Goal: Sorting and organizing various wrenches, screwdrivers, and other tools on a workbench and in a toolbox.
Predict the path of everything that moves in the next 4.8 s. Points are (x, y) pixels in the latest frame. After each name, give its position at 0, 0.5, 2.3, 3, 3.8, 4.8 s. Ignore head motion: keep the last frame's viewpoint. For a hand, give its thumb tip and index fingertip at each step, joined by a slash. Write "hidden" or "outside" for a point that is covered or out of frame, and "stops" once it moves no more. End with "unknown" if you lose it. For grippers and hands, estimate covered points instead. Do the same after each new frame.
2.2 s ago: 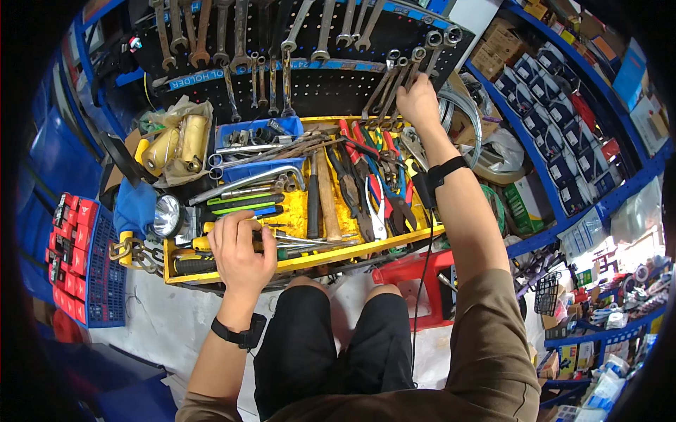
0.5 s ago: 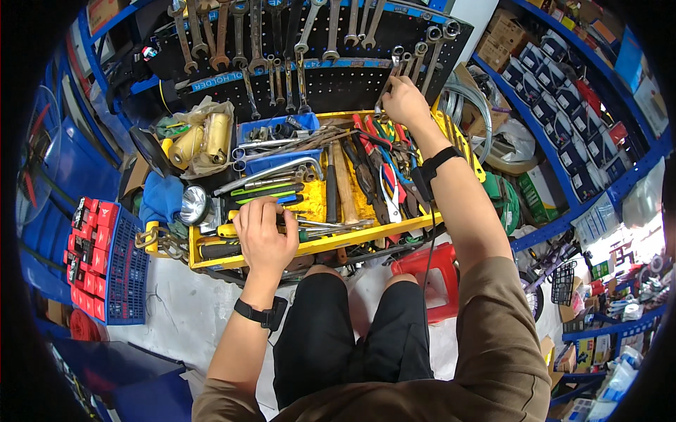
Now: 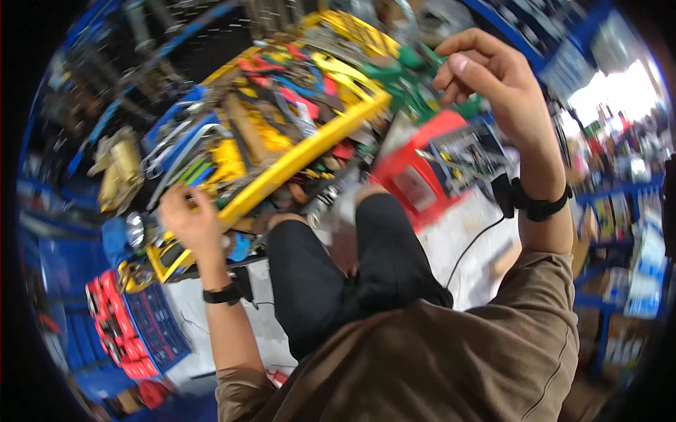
small silver wrench: hidden (488, 168) (469, 169) (336, 115) (241, 21) (239, 19)
left hand: (193, 186)/(188, 187) (183, 184)/(177, 183) (215, 184)/(206, 185) (324, 149)/(317, 142) (248, 33)/(248, 34) (247, 20)/(239, 24)
right hand: (451, 58)/(435, 52) (498, 178)/(500, 172) (501, 140)/(493, 134) (358, 80)/(348, 85) (310, 144)/(318, 128) (309, 147)/(316, 131)

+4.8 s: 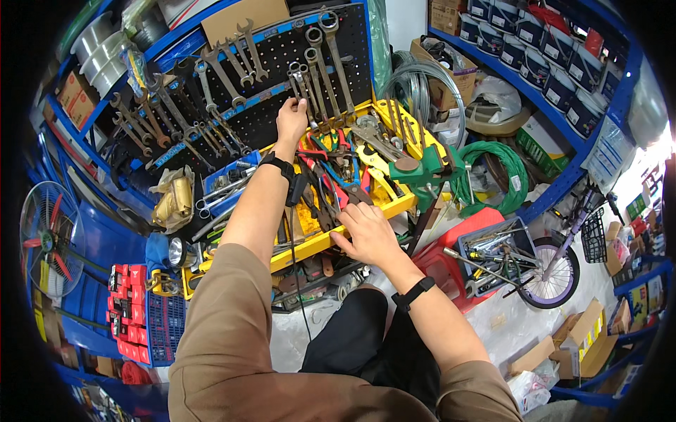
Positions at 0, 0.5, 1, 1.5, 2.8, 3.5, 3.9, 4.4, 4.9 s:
green-handled pliers: hidden hidden hidden hidden hidden (515, 252) (523, 263) (442, 281) (337, 174)
left hand: (303, 98)/(297, 99) (299, 99)/(290, 101) (297, 98)/(299, 100) (301, 97)/(302, 102) (378, 200)/(360, 175) (389, 200)/(367, 176) (388, 204)/(375, 183) (412, 308)/(410, 294) (345, 187)/(342, 195)
right hand: (335, 232)/(344, 218) (335, 232)/(340, 217) (336, 233)/(341, 217) (336, 234)/(342, 218) (482, 229)/(487, 223) (512, 245)/(519, 241) (528, 253)/(525, 256) (450, 256)/(454, 258) (473, 280)/(479, 263)

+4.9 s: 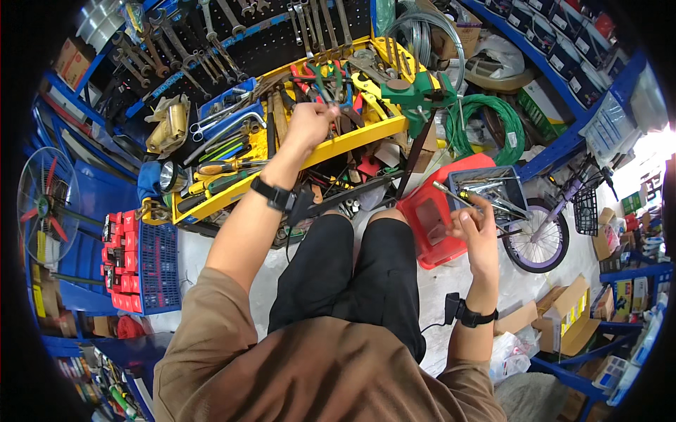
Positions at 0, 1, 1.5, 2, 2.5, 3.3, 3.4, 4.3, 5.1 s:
thin rusty metal file: hidden hidden hidden hidden (506, 201) (460, 153) (424, 157) (326, 177) (250, 65)
left hand: (339, 108)/(336, 117) (336, 110)/(326, 104) (335, 108)/(324, 103) (338, 107)/(329, 107) (343, 107)/(335, 107) (363, 181)/(369, 172) (351, 208)/(358, 191) (317, 189)/(310, 179) (245, 85)/(241, 79)
right hand: (463, 210)/(470, 196) (465, 238)/(469, 231) (515, 221)/(519, 218) (503, 206)/(503, 203) (513, 194)/(513, 199) (455, 162)/(447, 150) (427, 157)/(419, 147) (334, 176)/(334, 164) (420, 195)/(419, 188)

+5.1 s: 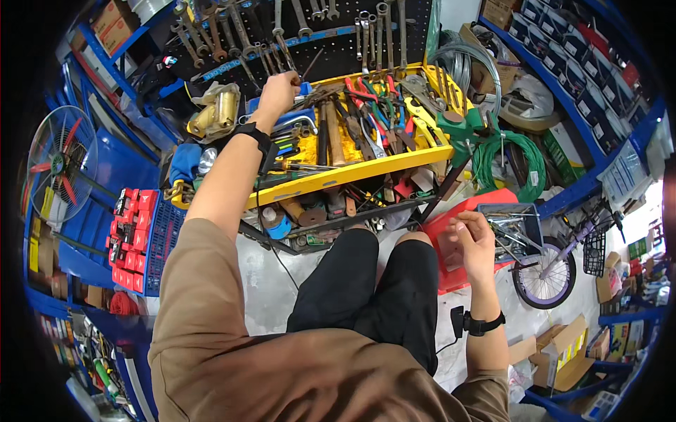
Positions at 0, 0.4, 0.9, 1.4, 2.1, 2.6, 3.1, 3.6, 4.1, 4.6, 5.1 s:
thin rusty metal file: (306, 70) (309, 98) hidden hidden hidden hidden hidden hidden hidden hidden hidden
small yellow and black screwdriver: (491, 242) (491, 242) (491, 242) (491, 242) (492, 247) (499, 246) (505, 217) (317, 200) (252, 165) (267, 154) (267, 154)
left hand: (298, 88)/(295, 81) (292, 109)/(291, 102) (293, 101)/(287, 98) (367, 143)/(359, 134) (364, 137)/(352, 131) (363, 137)/(351, 129) (387, 182)/(391, 171) (320, 202)/(325, 191) (248, 172)/(253, 153) (255, 139)/(259, 131) (276, 149)/(285, 148)
right hand: (457, 220)/(456, 214) (452, 221)/(450, 215) (448, 229)/(449, 223) (496, 241)/(490, 233) (497, 247)/(491, 233) (501, 245)/(503, 235) (529, 231)/(523, 221) (367, 226)/(361, 215) (392, 242)/(387, 235) (412, 245)/(406, 239) (409, 247)/(404, 240)

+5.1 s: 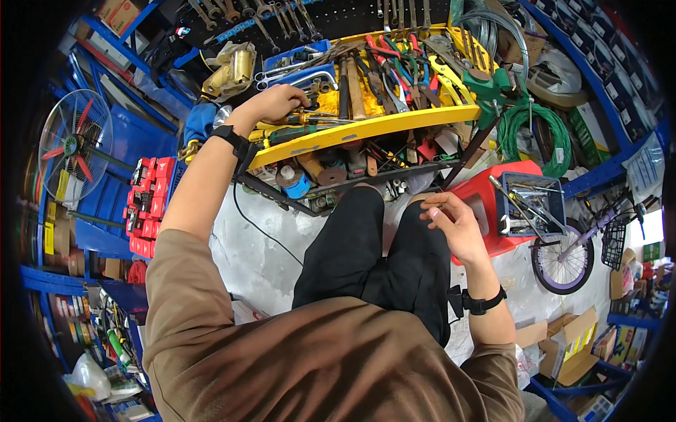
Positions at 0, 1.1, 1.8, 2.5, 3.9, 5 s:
long silver ring wrench: hidden (533, 193) (538, 193) (514, 159) (334, 41) (324, 10)
left hand: (294, 105)/(303, 104) (375, 116)/(366, 103) (377, 115)/(364, 101) (418, 175)/(429, 153) (329, 89)/(329, 91) (356, 108)/(340, 100)
right hand: (431, 208)/(426, 201) (521, 202)/(520, 193) (538, 194)/(537, 187) (571, 139)/(559, 129) (358, 65)/(360, 64) (330, 19)/(327, 22)

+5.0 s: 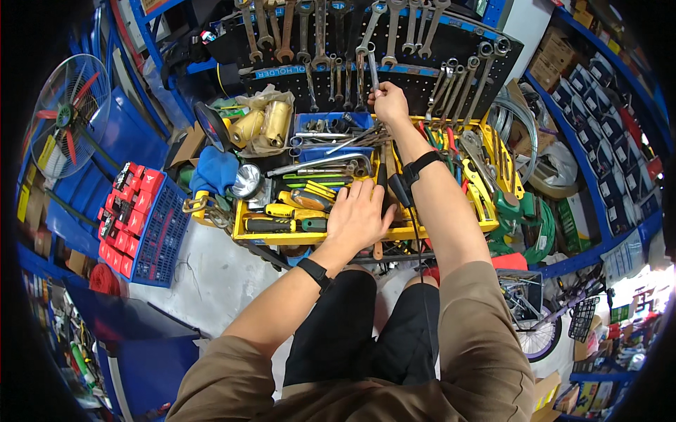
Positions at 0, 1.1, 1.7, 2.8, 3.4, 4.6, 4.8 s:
large black and yellow screwdriver: (506, 292) (506, 292) (506, 292) (506, 292) (506, 292) (561, 287) (543, 300)
left hand: (392, 206)/(377, 193) (390, 206)/(376, 195) (390, 204)/(377, 193) (389, 202)/(374, 191) (374, 189)/(364, 179) (376, 194)/(373, 182) (404, 249)/(410, 235)
right hand: (375, 87)/(371, 89) (372, 87)/(375, 85) (378, 93)/(379, 91) (428, 181)/(430, 175) (501, 308)/(504, 305) (560, 291)/(569, 284) (539, 311)/(560, 301)

